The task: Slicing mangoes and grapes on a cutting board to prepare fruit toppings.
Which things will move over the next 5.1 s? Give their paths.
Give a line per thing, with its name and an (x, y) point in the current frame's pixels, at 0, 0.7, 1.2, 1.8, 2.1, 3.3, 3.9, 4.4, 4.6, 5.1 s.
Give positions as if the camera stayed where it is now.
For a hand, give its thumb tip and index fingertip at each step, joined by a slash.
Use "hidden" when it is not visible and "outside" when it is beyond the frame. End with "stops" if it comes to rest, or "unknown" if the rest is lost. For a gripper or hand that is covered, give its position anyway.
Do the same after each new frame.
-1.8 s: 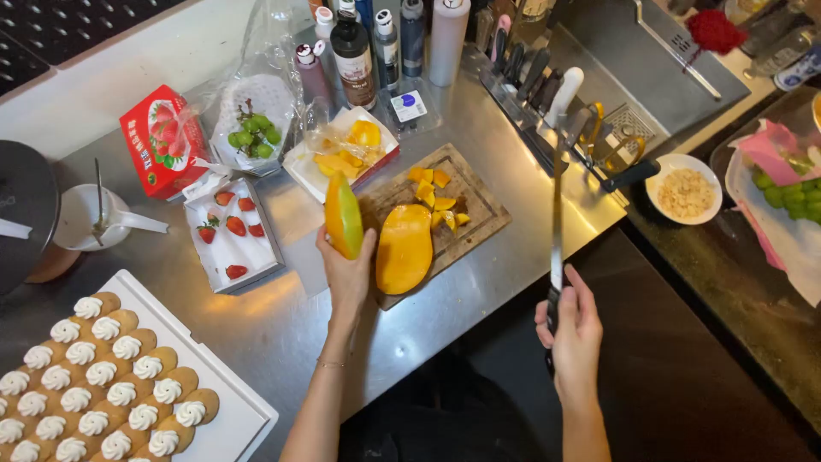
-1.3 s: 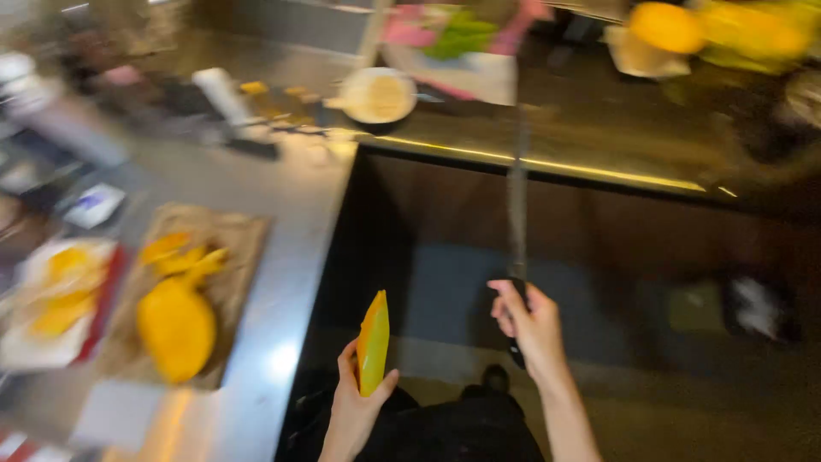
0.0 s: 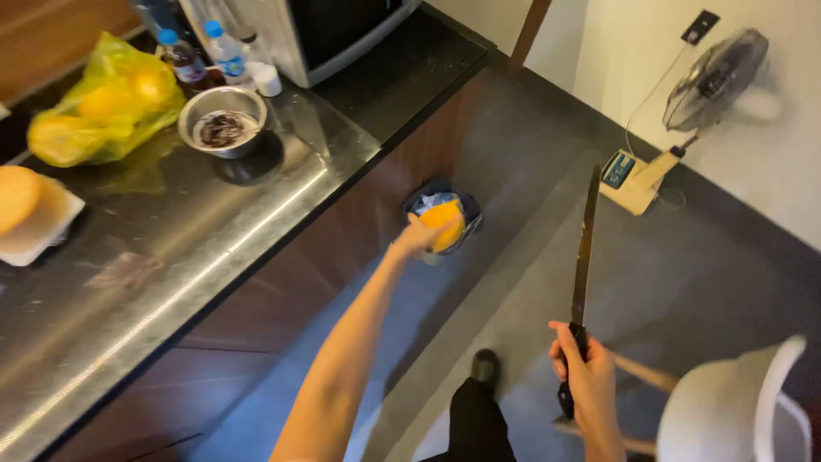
serrated knife with black handle: (581, 289) (609, 59) (471, 35) (299, 170) (130, 266) outside outside outside outside outside
left hand: (452, 218)/(404, 215) (354, 329)/(347, 351) (443, 408)/(449, 432) outside outside outside outside outside outside outside
right hand: (563, 331)/(550, 328) (602, 100)/(594, 109) (494, 69)/(489, 82) (345, 180)/(344, 190) (191, 267)/(199, 273) outside outside outside outside outside

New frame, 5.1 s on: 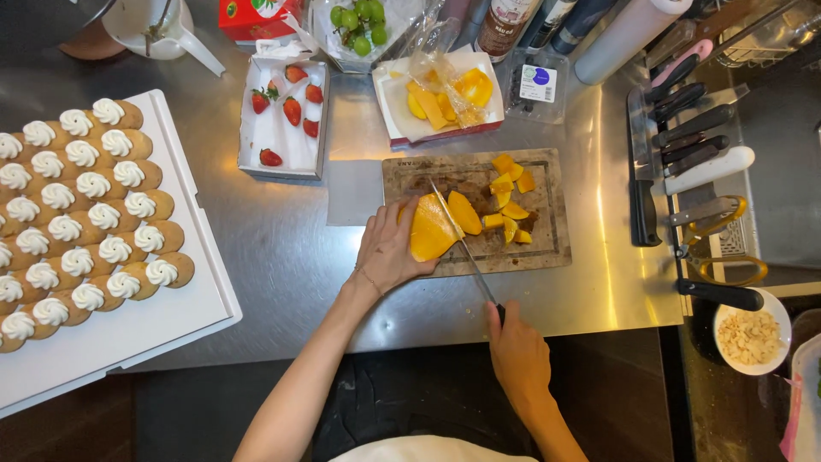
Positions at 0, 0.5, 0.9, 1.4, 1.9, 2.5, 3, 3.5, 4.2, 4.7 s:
serrated knife with black handle: (471, 257) (460, 254) (443, 225) (462, 263) (459, 259) (439, 250) (422, 227) (453, 277) (522, 232) (478, 205)
large mango half: (431, 228) (430, 230) (430, 226) (421, 228) (413, 237) (408, 240) (407, 238) (373, 208) (356, 119) (347, 126)
left hand: (431, 263)/(415, 198) (433, 265)/(418, 196) (434, 264)/(418, 194) (431, 263)/(414, 197) (423, 269)/(395, 206) (421, 266)/(397, 206) (420, 262)/(397, 205) (399, 230)/(372, 190) (368, 143)/(331, 92) (449, 254)/(399, 211)
right hand: (489, 309)/(506, 318) (478, 303)/(498, 314) (462, 270)/(483, 282) (478, 307)/(498, 317) (483, 309)/(501, 315) (467, 307)/(489, 316) (444, 270)/(465, 280) (469, 309)/(488, 316) (511, 289)/(505, 279) (503, 264)/(476, 250)

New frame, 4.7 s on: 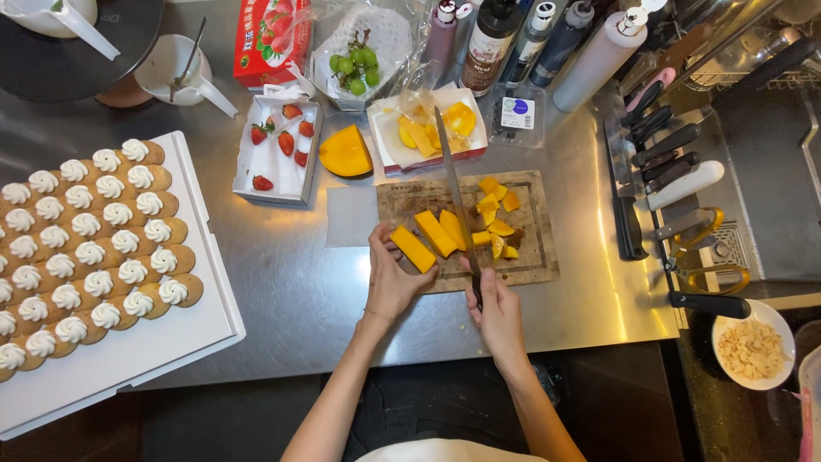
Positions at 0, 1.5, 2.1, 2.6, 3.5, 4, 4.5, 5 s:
serrated knife with black handle: (462, 218) (398, 256) (389, 252) (388, 240) (394, 218) (424, 223) (513, 229) (449, 286)
long mango strip: (412, 249) (415, 238) (416, 249) (414, 261) (402, 274) (424, 260) (420, 252) (411, 253)
strip of mango peel: hidden hidden hidden (428, 275) (430, 281) (454, 270) (529, 229) (526, 221)
left hand: (438, 265)/(391, 227) (385, 210)/(402, 217) (398, 208)/(406, 220) (411, 210)/(419, 226) (373, 197)/(429, 245) (436, 267)/(441, 240) (429, 262)/(413, 237) (411, 273)/(402, 253)
right hand: (487, 271)/(463, 260) (447, 299)/(449, 262) (449, 299)/(449, 263) (453, 291)/(450, 253) (458, 265)/(449, 236) (483, 268)/(479, 244) (530, 234)/(519, 243) (481, 323)/(494, 332)

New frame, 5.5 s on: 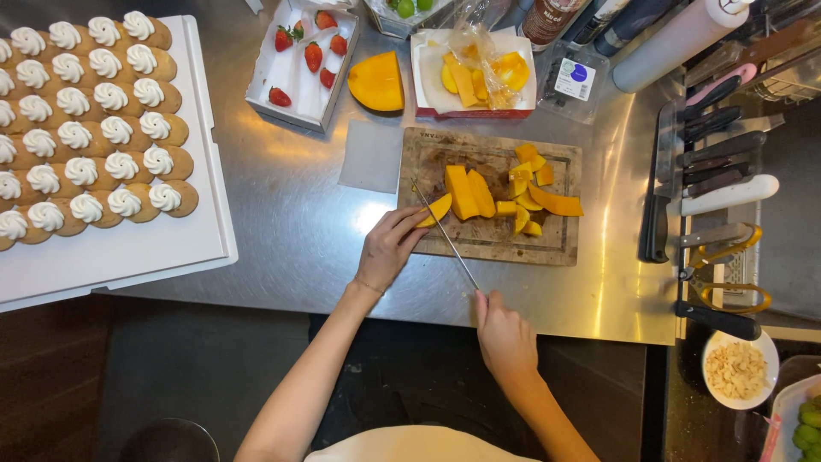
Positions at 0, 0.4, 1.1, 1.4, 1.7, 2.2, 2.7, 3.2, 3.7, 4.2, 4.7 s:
serrated knife with black handle: (458, 255) (448, 241) (468, 244) (449, 226) (455, 228) (436, 243) (426, 232) (547, 212) (444, 204) (447, 211) (449, 210)
thick mango strip: (459, 193) (459, 193) (459, 193) (459, 193) (459, 193) (459, 193) (459, 193) (460, 190) (465, 185) (470, 188) (470, 205)
left hand: (425, 230)/(424, 212) (426, 230)/(419, 210) (438, 223)/(438, 208) (438, 224)/(437, 207) (417, 234)/(408, 208) (412, 233)/(414, 217) (413, 233)/(414, 219) (467, 221)/(450, 166) (437, 137)/(458, 151) (441, 144)/(469, 158) (452, 146)/(464, 168)
right hand: (476, 297)/(491, 310) (470, 282)/(480, 292) (490, 283)/(505, 298) (470, 263)/(484, 274) (474, 271)/(485, 283) (458, 286)/(472, 300) (444, 267)/(457, 279) (526, 259)/(517, 242) (485, 262)/(500, 221) (484, 262)/(489, 223) (493, 264)/(504, 222)

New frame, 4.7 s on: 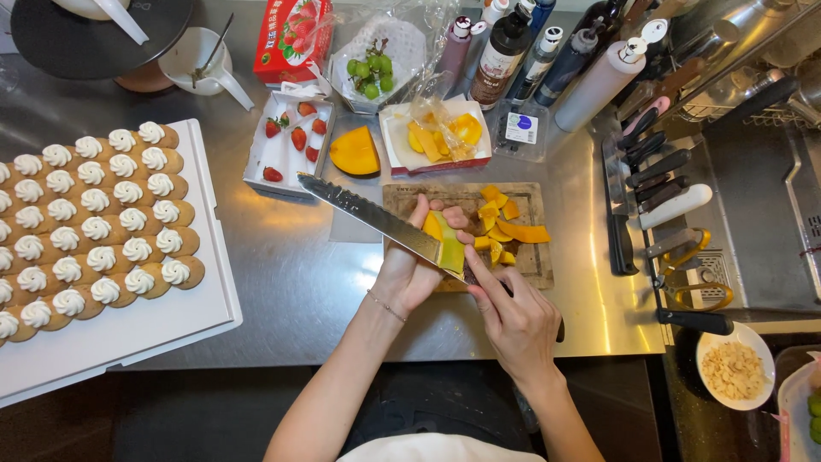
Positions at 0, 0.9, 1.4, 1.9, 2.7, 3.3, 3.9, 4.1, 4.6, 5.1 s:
serrated knife with black handle: (423, 246) (418, 241) (449, 225) (514, 241) (425, 290) (461, 251) (454, 271) (452, 267) (458, 284) (454, 291)
thick mango strip: (441, 240) (422, 271) (440, 259) (383, 264) (294, 275) (423, 239) stops
strip of mango peel: hidden (440, 278) (466, 262) (542, 228) (522, 223) stops
left hand: (419, 194)/(431, 210) (375, 190)/(439, 242) (433, 242)/(467, 236) (391, 266)/(392, 253) (292, 276)/(288, 265) (431, 248)/(416, 219) (422, 253)/(423, 235) (422, 254)/(423, 236) (413, 257)/(411, 243) (409, 257)/(413, 242)
right hand: (468, 288)/(470, 249) (473, 281)/(466, 246) (503, 268)/(495, 233) (534, 246)/(520, 250) (457, 310)/(462, 301) (488, 288)/(491, 295) (481, 308)/(492, 325) (474, 302)/(490, 318) (483, 320)/(493, 337) (469, 316)/(483, 334)

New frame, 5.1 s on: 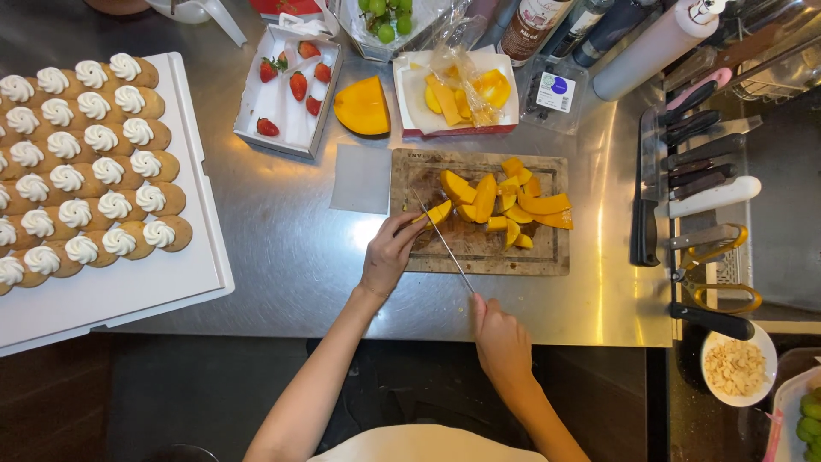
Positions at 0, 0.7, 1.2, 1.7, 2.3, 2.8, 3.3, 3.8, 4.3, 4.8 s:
serrated knife with black handle: (460, 271) (549, 243) (658, 307) outside (639, 257) (576, 232) (552, 218) (552, 217) (552, 222) (546, 211)
long mango strip: (458, 186) (458, 186) (458, 186) (458, 186) (458, 186) (458, 186) (458, 186) (458, 186) (489, 201) (497, 198)
thick mango strip: (435, 214) (444, 218) (444, 218) (444, 218) (444, 218) (444, 218) (444, 218) (444, 218) (497, 227) (488, 234)
rounded mango end slice: (484, 198) (484, 198) (511, 171) (631, 431) hidden hidden hidden hidden hidden hidden
strip of mango peel: (553, 219) (553, 219) (553, 219) (553, 219) (544, 204) (521, 107) (454, 89) (444, 90) stops
strip of mango peel: (543, 203) (543, 203) (543, 203) (543, 203) (538, 196) (523, 105) (455, 88) (444, 89) stops
left hand: (416, 233)/(422, 218) (471, 230)/(464, 175) (508, 202)/(505, 135) (609, 452)/(643, 386) (531, 218)/(541, 201) (527, 129)/(527, 102) (446, 100)/(448, 80) (419, 199)/(420, 183) (486, 191)/(490, 176) (446, 127)/(437, 108)
right hand: (475, 300)/(487, 318) (549, 292)/(530, 293) (636, 343)/(632, 336) outside (626, 299)/(671, 289) (569, 272)/(609, 259) (547, 260)/(578, 241) (542, 263)/(579, 248) (551, 280)/(581, 264) (547, 264)/(572, 247)

